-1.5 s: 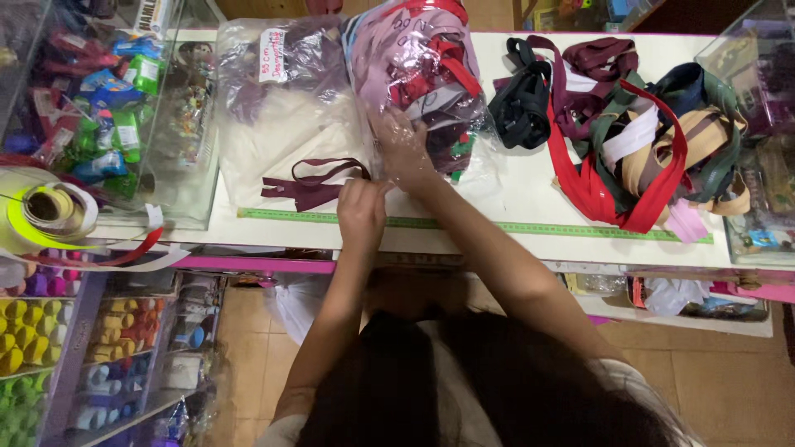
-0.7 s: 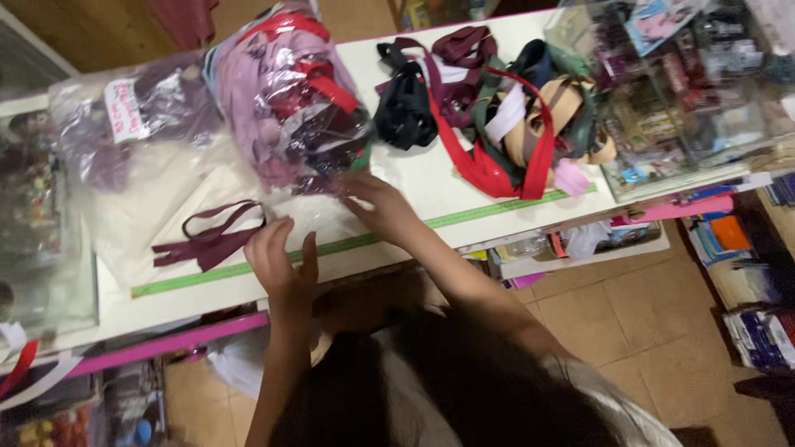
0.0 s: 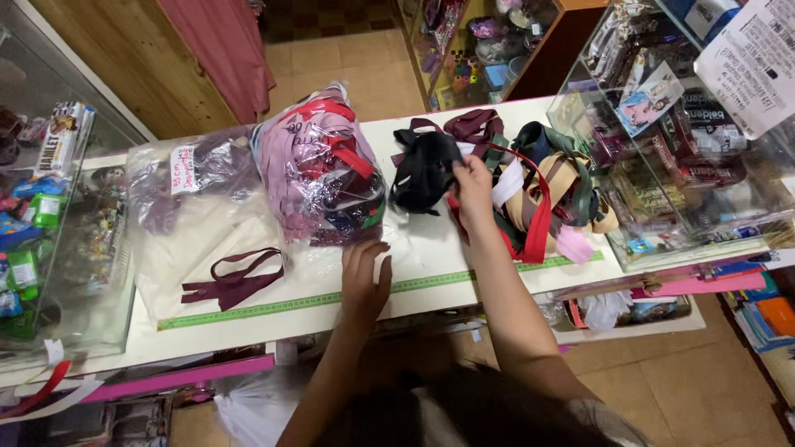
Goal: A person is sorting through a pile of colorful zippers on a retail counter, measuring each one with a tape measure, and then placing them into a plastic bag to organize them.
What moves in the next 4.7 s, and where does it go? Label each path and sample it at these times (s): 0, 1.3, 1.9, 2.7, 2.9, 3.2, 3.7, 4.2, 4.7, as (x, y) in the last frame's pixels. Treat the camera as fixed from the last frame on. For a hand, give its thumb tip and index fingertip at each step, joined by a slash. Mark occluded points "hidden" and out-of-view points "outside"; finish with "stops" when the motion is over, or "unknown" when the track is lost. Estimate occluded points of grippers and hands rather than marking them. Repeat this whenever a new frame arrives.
long black zipper: hidden (265, 225) (276, 341) (271, 430) (252, 389) (246, 406) (278, 341) (319, 301) (323, 310)
bunch of black zippers: (425, 170) (478, 171) (449, 196) stops
left hand: (388, 254)/(388, 247) (173, 243)/(185, 232) outside/(291, 437) outside outside (227, 412)/(224, 408) (157, 385)/(156, 390) (168, 344)/(156, 339) (161, 348)/(175, 343)
right hand: (454, 163)/(452, 158) (536, 156)/(536, 135) (343, 241)/(331, 244) (250, 367)/(232, 370) (256, 400)/(219, 407) (259, 410)/(250, 410) (444, 306)/(414, 305) (442, 277)/(428, 276) (192, 359)/(201, 356)

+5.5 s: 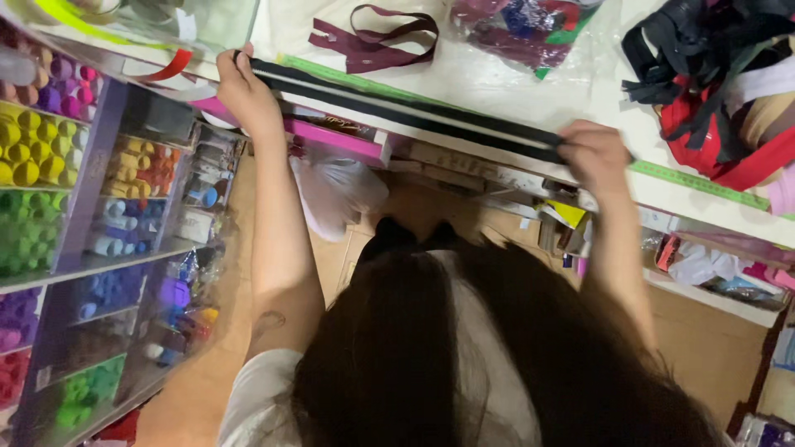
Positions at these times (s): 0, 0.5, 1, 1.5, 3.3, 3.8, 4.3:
long black zipper: (404, 110) (446, 127) (459, 135) (456, 135) (474, 128) (480, 128) (488, 127)
left hand: (238, 56)/(247, 55) (326, 58)/(307, 47) (561, 194)/(558, 174) (538, 170)/(534, 166) (285, 77)/(289, 66) unknown
right hand: (560, 146)/(558, 159) (586, 157)/(590, 177) (562, 187)/(562, 194) (548, 186)/(558, 183) (649, 197)/(654, 178) (667, 202)/(672, 185) (674, 204)/(684, 184)

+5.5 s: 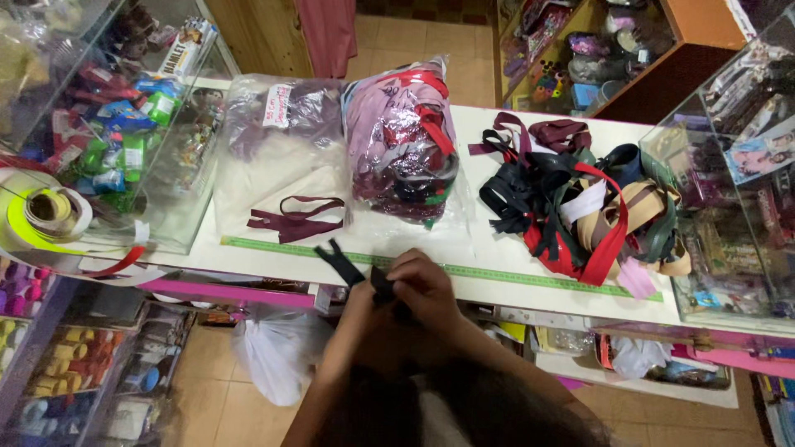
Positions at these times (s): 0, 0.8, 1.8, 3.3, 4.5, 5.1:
clear plastic bag of colorful zippers: (402, 147) (402, 147) (407, 159) (400, 203) stops
long black zipper: (366, 283) (383, 252) (402, 225) hidden hidden hidden
long black zipper: hidden hidden hidden (519, 203) (466, 222) (387, 224)
left hand: (401, 299)/(397, 266) (393, 250)/(389, 247) (353, 216)/(329, 201) (428, 268)/(427, 252) (380, 244)/(388, 237) (219, 269)/(206, 279)
right hand: (394, 278)/(392, 273) (399, 281)/(396, 279) (414, 228)/(415, 207) (503, 231)/(504, 227) (506, 206)/(515, 185) (559, 166)/(578, 149)

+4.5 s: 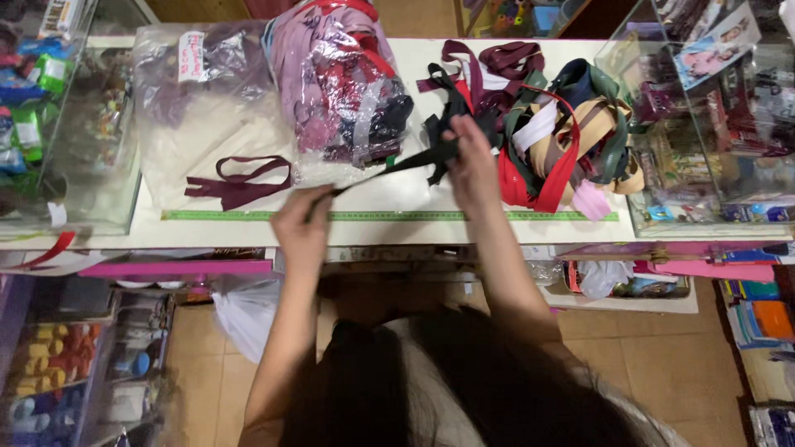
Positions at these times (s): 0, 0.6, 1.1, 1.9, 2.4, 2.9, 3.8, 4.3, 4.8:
long black zipper: (416, 161) (333, 174) (293, 213) (310, 258) (340, 221) (341, 221) (339, 223) (342, 231) (301, 221)
left hand: (327, 195)/(332, 185) (160, 243)/(147, 255) (157, 245)/(139, 258) (204, 245)/(181, 246) (196, 229)/(178, 233) (175, 252)/(196, 246) (168, 230)/(178, 223) (172, 241)/(179, 233) (104, 244)/(113, 235)
right hand: (458, 139)/(466, 116) (508, 90)/(528, 68) (461, 144)/(459, 132) (302, 260)/(300, 258) (476, 215)/(472, 214) (490, 205)/(482, 211) (366, 217)/(352, 209) (195, 241)/(201, 242) (316, 218)/(320, 217)

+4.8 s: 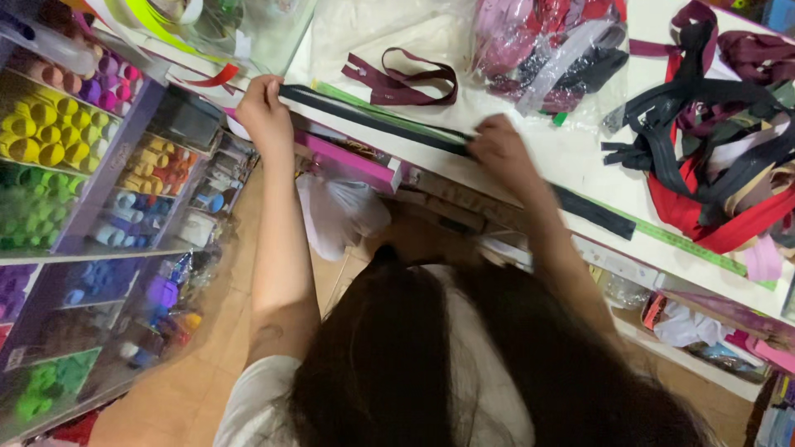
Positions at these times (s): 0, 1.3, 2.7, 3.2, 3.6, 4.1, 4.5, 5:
long black zipper: (453, 143) (453, 149) (479, 168) (456, 163) (474, 161) (466, 160) (466, 158) (510, 152)
left hand: (271, 87)/(281, 82) (525, 186)/(523, 184) (320, 91)/(316, 90) (300, 96)/(307, 88) unknown
right hand: (469, 146)/(471, 146) (544, 213)/(544, 197) (633, 235)/(632, 233) (636, 249)/(638, 241) (648, 243)/(652, 229) (492, 190)/(504, 169) (492, 173)/(495, 169) (559, 168)/(568, 165)

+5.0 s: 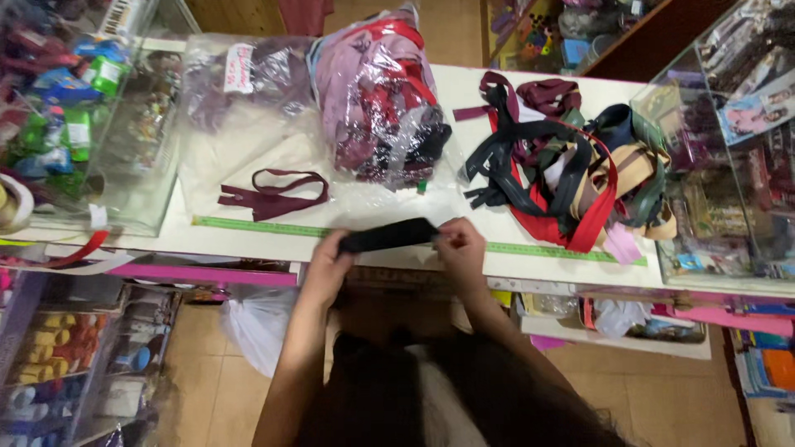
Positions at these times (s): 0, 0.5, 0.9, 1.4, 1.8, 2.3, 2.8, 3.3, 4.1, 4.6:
long black zipper: (389, 235) (414, 236) (400, 227) (408, 112) (422, 136) hidden hidden hidden hidden hidden
long black zipper: (522, 137) (522, 137) (522, 137) (522, 137) (522, 137) (556, 158) (503, 237) (367, 301) (345, 268) (365, 248)
left hand: (356, 256)/(358, 242) (410, 245)/(408, 217) (362, 219)/(333, 207) (317, 200)/(320, 191) (351, 210)/(323, 184) (419, 237)/(414, 230) (425, 209)/(432, 210) (280, 199)/(290, 215) (169, 257)/(177, 252) (186, 245)/(193, 235)
right hand: (434, 235)/(440, 231) (399, 264)/(407, 254) (406, 224)/(414, 217) (376, 135)/(412, 101) (390, 198)/(400, 168) (513, 195)/(526, 173) (439, 243)/(444, 231) (380, 285)/(384, 258) (508, 241)/(506, 236) (388, 260)/(385, 255)

